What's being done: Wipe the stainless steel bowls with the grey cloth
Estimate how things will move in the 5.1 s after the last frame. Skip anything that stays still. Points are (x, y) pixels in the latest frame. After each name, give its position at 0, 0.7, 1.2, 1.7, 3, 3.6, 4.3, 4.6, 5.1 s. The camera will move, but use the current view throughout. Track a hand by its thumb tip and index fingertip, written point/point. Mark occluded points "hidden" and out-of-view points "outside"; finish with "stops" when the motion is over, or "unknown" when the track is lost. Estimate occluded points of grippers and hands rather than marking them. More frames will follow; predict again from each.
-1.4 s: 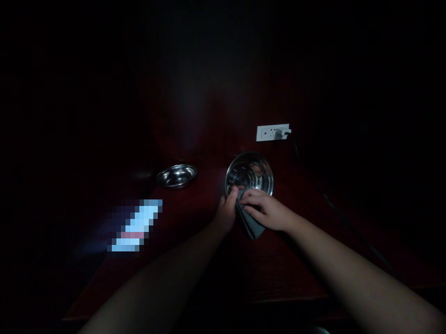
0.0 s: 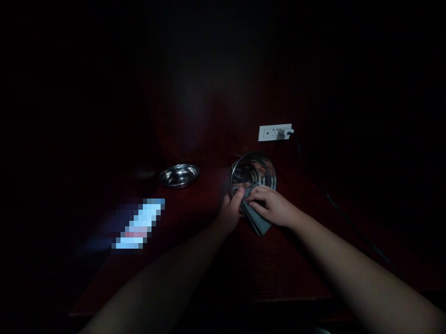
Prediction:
deep steel bowl with handles: (253, 180) (253, 180) (253, 180) (248, 178) (243, 174) (242, 174) (245, 174) stops
grey cloth: (255, 212) (256, 213) (256, 204) (252, 203) (244, 196) (242, 197) (244, 198) stops
left hand: (241, 187)/(246, 188) (244, 191)/(246, 188) (252, 205)/(247, 186) (247, 203)/(246, 190) (240, 192)/(235, 183) (237, 189)/(234, 180) stops
right hand: (250, 205)/(246, 205) (251, 205)/(246, 204) (254, 202)/(250, 202) (254, 204)/(248, 205) (250, 216)/(235, 197) (249, 209)/(233, 195) (251, 212)/(235, 195) stops

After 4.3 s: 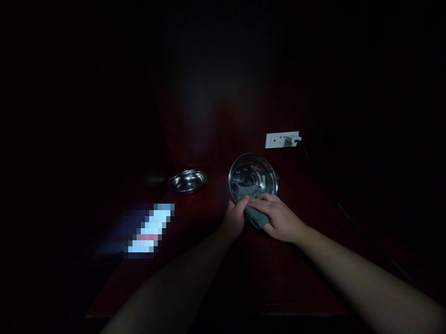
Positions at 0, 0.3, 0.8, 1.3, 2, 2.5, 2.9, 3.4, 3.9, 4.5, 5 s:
grey cloth: (253, 205) (252, 204) (255, 206) (256, 201) (254, 207) (257, 196) (257, 199) (255, 203) (259, 201) (259, 209) (258, 206)

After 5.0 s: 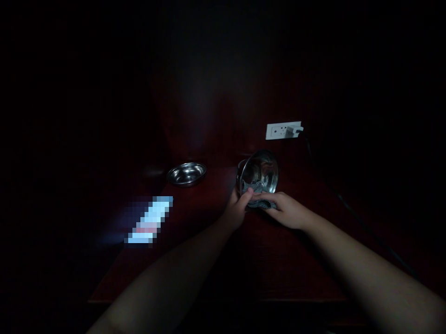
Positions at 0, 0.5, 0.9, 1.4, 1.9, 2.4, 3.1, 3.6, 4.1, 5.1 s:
left hand: (250, 189)/(252, 182) (250, 189)/(252, 182) (253, 190)/(253, 182) (254, 192)/(251, 183) (247, 187)/(247, 180) (246, 185)/(245, 181) (242, 185)/(242, 178) (245, 186)/(244, 181) (253, 191)/(244, 178) (249, 188)/(243, 180)
right hand: (263, 207)/(247, 199) (265, 209)/(251, 200) (266, 206)/(251, 199) (267, 206)/(253, 201) (258, 212)/(242, 195) (272, 210)/(248, 193) (255, 215)/(239, 197) (267, 210)/(248, 201) (261, 208)/(244, 197) (272, 205)/(252, 191)

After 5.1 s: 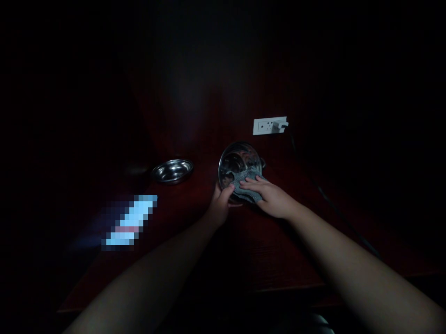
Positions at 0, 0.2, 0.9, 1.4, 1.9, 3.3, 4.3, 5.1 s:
grey cloth: (246, 186) (247, 185) (241, 194) (243, 192) (245, 191) (247, 194) (245, 194) (246, 199)
left hand: (234, 184)/(229, 176) (233, 186)/(230, 177) (235, 184)/(237, 178) (234, 185)/(234, 178) (243, 190)/(240, 180) (239, 186)/(241, 182) (240, 188)/(235, 180) (239, 196)/(239, 180)
right hand: (257, 200)/(237, 187) (260, 199)/(239, 185) (245, 204)/(229, 192) (248, 203)/(231, 195) (249, 202)/(232, 194) (251, 207)/(236, 199) (248, 206)/(234, 199) (250, 214)/(236, 196)

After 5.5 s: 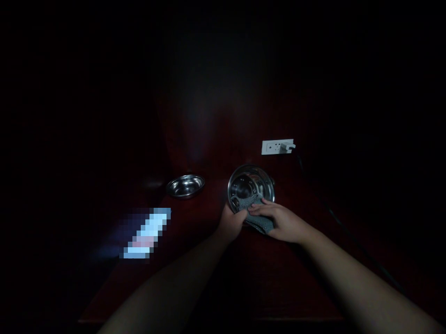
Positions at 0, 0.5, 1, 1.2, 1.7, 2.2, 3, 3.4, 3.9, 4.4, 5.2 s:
deep steel bowl with handles: (251, 191) (252, 191) (253, 192) (253, 193) (254, 192) (259, 196) (260, 199) (256, 195) (253, 193) stops
grey cloth: (256, 215) (256, 215) (256, 215) (257, 215) (257, 209) (260, 197) (256, 212) (257, 215) (258, 213) (256, 211) (254, 221)
left hand: (248, 214)/(246, 199) (248, 212)/(245, 199) (247, 213)/(246, 203) (247, 212)/(246, 204) (248, 211)/(246, 197) (252, 213)/(250, 198) (247, 203)/(251, 198) (244, 201)/(246, 199) (241, 199)/(243, 196) (239, 198)/(241, 195) (236, 196)/(241, 195)
right hand: (263, 230)/(248, 214) (263, 230)/(248, 215) (264, 229)/(248, 216) (265, 228)/(249, 216) (268, 221)/(250, 211) (273, 214)/(253, 197) (259, 223)/(242, 212) (260, 222)/(248, 219) (258, 227)/(248, 218) (259, 222)/(247, 214) (257, 227)/(245, 216)

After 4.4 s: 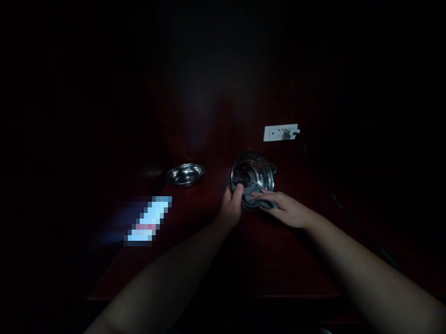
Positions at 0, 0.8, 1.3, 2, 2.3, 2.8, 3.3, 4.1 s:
deep steel bowl with handles: (252, 179) (251, 179) (247, 177) (247, 178) (242, 175) (247, 174) stops
grey cloth: (257, 198) (255, 207) (249, 203) (249, 201) (245, 199) (251, 201) stops
left hand: (239, 185)/(242, 182) (237, 183)/(241, 182) (230, 180)/(238, 181) (229, 180)/(237, 180) (224, 177)/(236, 175) (241, 184)/(246, 181) (238, 184)/(245, 182) (240, 187)/(240, 181)
right hand: (260, 208)/(247, 200) (257, 213)/(246, 203) (255, 216)/(246, 201) (254, 212)/(245, 203) (253, 222)/(242, 198) (260, 211)/(246, 200) (259, 216)/(239, 197) (262, 213)/(242, 198)

